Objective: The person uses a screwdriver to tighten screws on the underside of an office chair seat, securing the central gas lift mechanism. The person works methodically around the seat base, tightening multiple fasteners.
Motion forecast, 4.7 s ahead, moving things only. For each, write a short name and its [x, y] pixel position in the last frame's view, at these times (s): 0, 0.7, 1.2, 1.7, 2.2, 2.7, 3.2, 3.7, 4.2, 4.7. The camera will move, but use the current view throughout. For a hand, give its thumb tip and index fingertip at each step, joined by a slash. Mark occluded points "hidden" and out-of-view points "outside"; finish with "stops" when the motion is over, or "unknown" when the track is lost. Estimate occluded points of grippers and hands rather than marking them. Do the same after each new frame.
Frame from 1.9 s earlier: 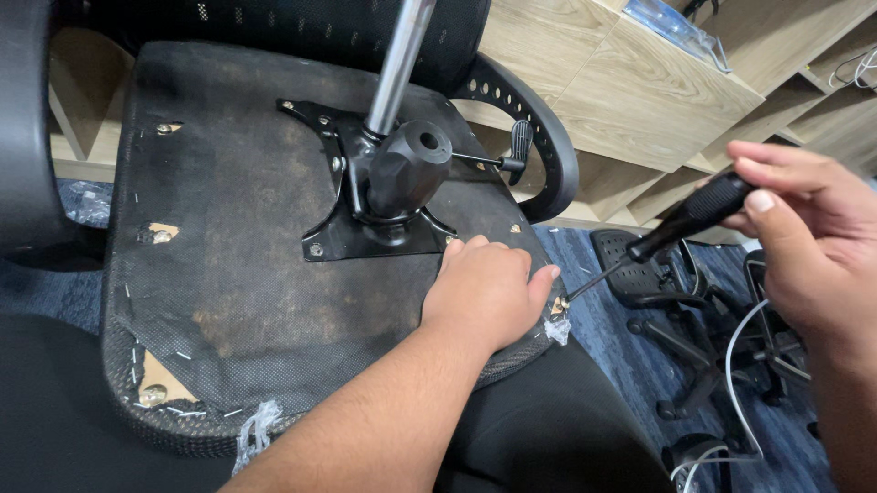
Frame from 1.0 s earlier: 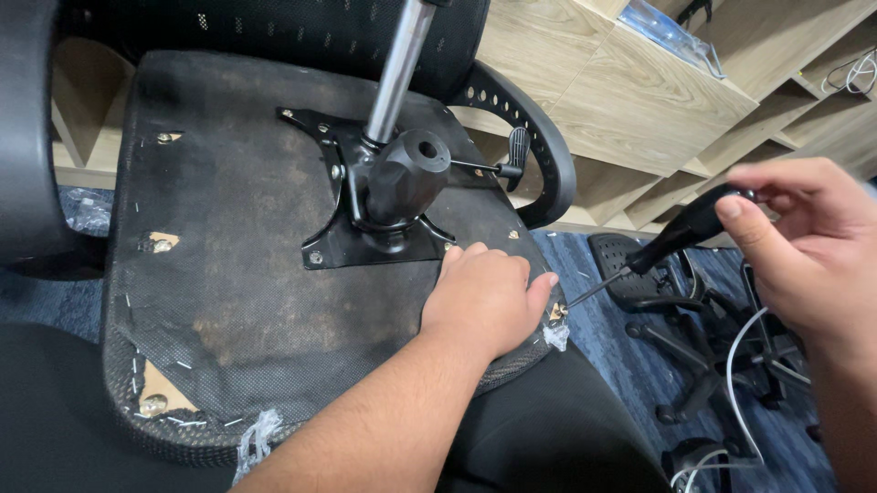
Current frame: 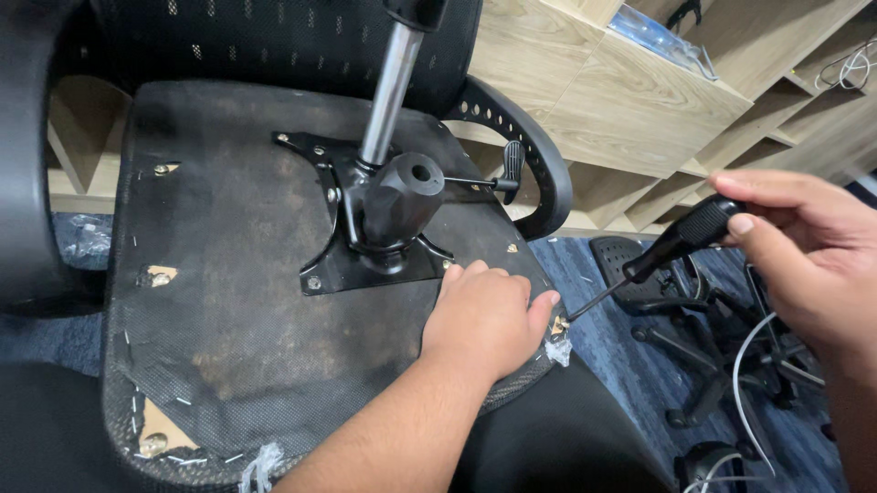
black-handled screwdriver: [663, 251] [663, 259] [660, 256] [664, 258] [667, 261] [673, 267] [665, 259] [655, 255] stops
left hand: [552, 300]/[519, 310] [554, 302]/[518, 312] [555, 301]/[519, 309] [556, 302]/[519, 308] [555, 301]/[519, 309] [556, 305]/[520, 313] [626, 323]/[608, 287] [598, 311]/[587, 317] [586, 319]/[579, 321] [583, 320]/[577, 325]
right hand: [738, 229]/[735, 194] [721, 226]/[734, 194] [739, 227]/[730, 196] [734, 225]/[740, 189] [731, 224]/[746, 205] [709, 236]/[737, 205] [699, 240]/[701, 166] [709, 230]/[721, 184] [718, 220]/[727, 198] [734, 232]/[729, 202]

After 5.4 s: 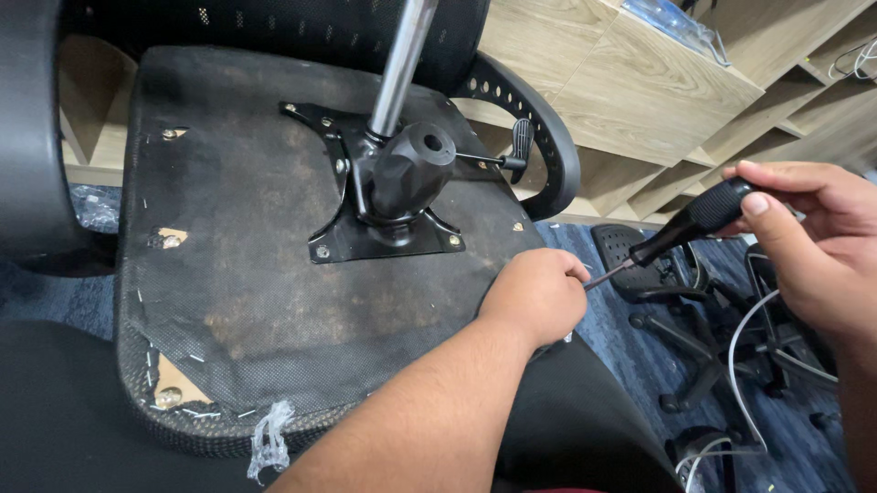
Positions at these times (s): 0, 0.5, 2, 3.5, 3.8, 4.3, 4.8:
left hand: [570, 284]/[587, 278] [568, 286]/[591, 284] [573, 286]/[597, 277] [565, 298]/[594, 280] stops
right hand: [754, 211]/[753, 183] [733, 204]/[737, 169] [741, 204]/[771, 174] [736, 218]/[760, 179] [737, 206]/[758, 187] [757, 207]/[755, 179] [746, 209]/[762, 186]

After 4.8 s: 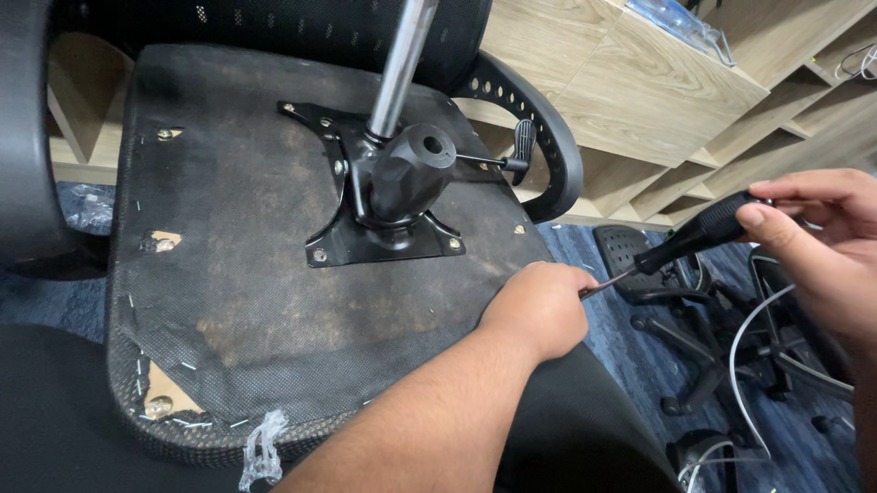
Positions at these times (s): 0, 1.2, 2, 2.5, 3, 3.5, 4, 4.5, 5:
right hand: [751, 213]/[768, 190] [758, 228]/[754, 195] [748, 219]/[746, 180] [751, 210]/[750, 192] [760, 225]/[754, 190] [750, 216]/[755, 198] [743, 221]/[744, 202] [735, 216]/[734, 194] [706, 203]/[742, 233]

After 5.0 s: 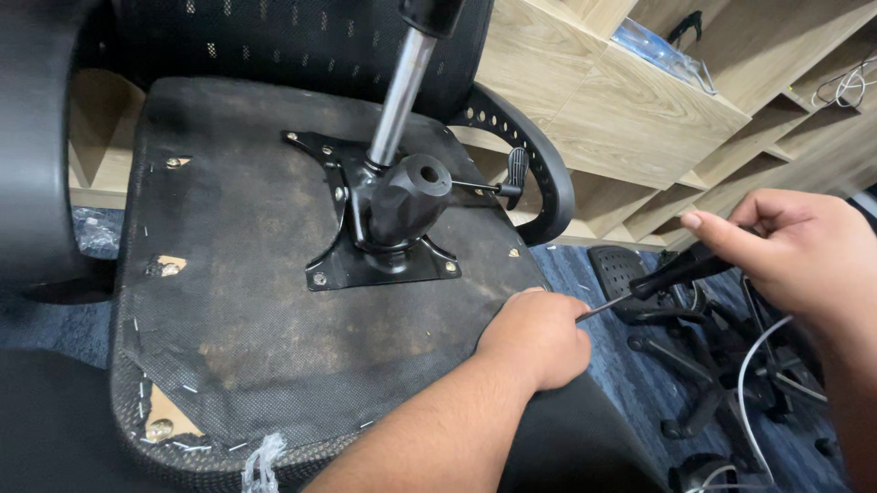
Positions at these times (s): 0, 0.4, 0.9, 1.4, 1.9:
black-handled screwdriver: [667, 274] [670, 259] [641, 242] [527, 249] [478, 265]
left hand: [575, 334]/[587, 315] [574, 328]/[584, 303] [538, 301]/[522, 318] [420, 280]/[422, 254] [346, 275]/[343, 263]
right hand: [695, 224]/[731, 253] [691, 221]/[704, 224] [702, 205]/[689, 199] [584, 229]/[570, 226] [526, 267]/[515, 250]

